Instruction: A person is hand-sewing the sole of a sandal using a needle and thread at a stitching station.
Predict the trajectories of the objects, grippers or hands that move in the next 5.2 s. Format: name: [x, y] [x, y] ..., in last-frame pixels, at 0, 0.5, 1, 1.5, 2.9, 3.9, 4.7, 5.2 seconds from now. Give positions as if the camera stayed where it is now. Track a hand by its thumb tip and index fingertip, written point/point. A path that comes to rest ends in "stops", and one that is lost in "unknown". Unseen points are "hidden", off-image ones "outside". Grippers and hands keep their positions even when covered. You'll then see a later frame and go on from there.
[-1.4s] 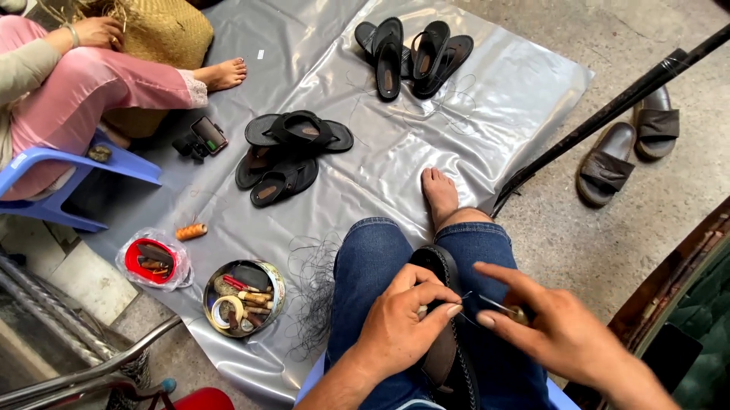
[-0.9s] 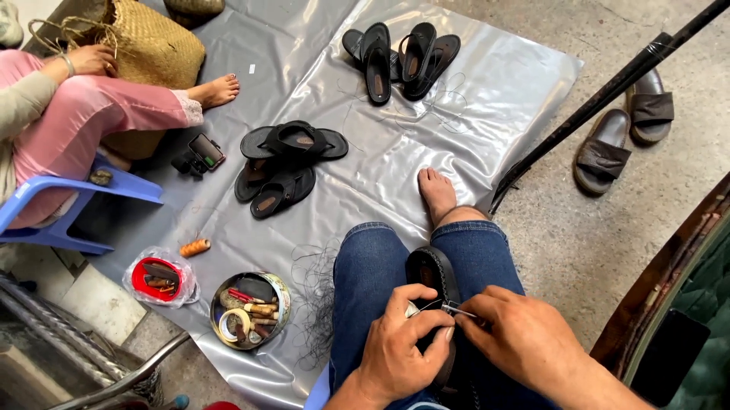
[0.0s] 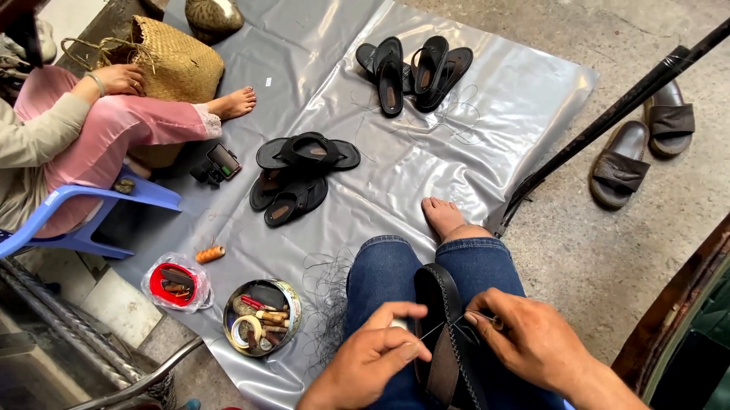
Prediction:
black sandal with brown strap and stitched edge: [447, 336] [449, 336] [444, 334] [439, 338] [434, 326] [430, 323] [436, 333] [435, 335]
wooden-handled stitching awl: [493, 321] [499, 322] [498, 318] hidden hidden [462, 320] [477, 317] [486, 316]
black sewing thread: [439, 327] [457, 321] [455, 323] [400, 317] hidden hidden [438, 316] [468, 319]
left hand: [409, 343]/[419, 356] [434, 334]/[434, 309] [418, 324]/[429, 306] [352, 309]/[360, 311] [448, 331]/[449, 324] [439, 333]/[438, 326] [425, 323]/[426, 300] [431, 321]/[452, 299]
right hand: [471, 319]/[474, 320] [471, 319]/[471, 322] [469, 321]/[487, 331] [505, 298]/[478, 267] [495, 335]/[469, 312] [466, 326]/[448, 313] [466, 331]/[451, 314] [514, 333]/[476, 308]

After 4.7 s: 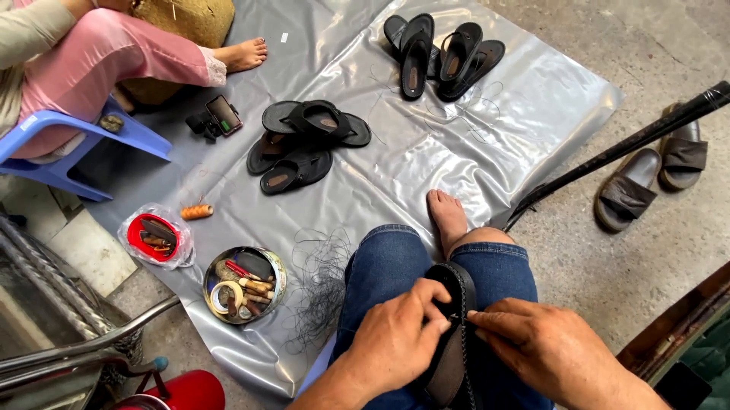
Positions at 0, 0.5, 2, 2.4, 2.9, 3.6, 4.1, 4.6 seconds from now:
black sandal with brown strap and stitched edge: [452, 333] [452, 335] [444, 333] [468, 371] [447, 360] [458, 338] [453, 338] [458, 348]
wooden-handled stitching awl: [492, 322] [501, 321] hidden [521, 362] [509, 383] [532, 367] [507, 389] [493, 331]
black sewing thread: [456, 315] [481, 322] hidden hidden [466, 353] [477, 330] [448, 327] [453, 327]
left hand: [441, 321]/[445, 297] [450, 321]/[475, 300] [453, 352]/[444, 305] [460, 380]/[466, 337] [455, 369]/[450, 329] [463, 345]/[455, 299] [426, 330]/[431, 317] [437, 336]/[440, 308]
right hand: [481, 335]/[466, 314] [530, 343]/[491, 311] [564, 323]/[561, 292] [494, 367]/[492, 347] [481, 373]/[466, 361] [504, 356]/[489, 351] [477, 387]/[463, 360] [505, 356]/[480, 325]

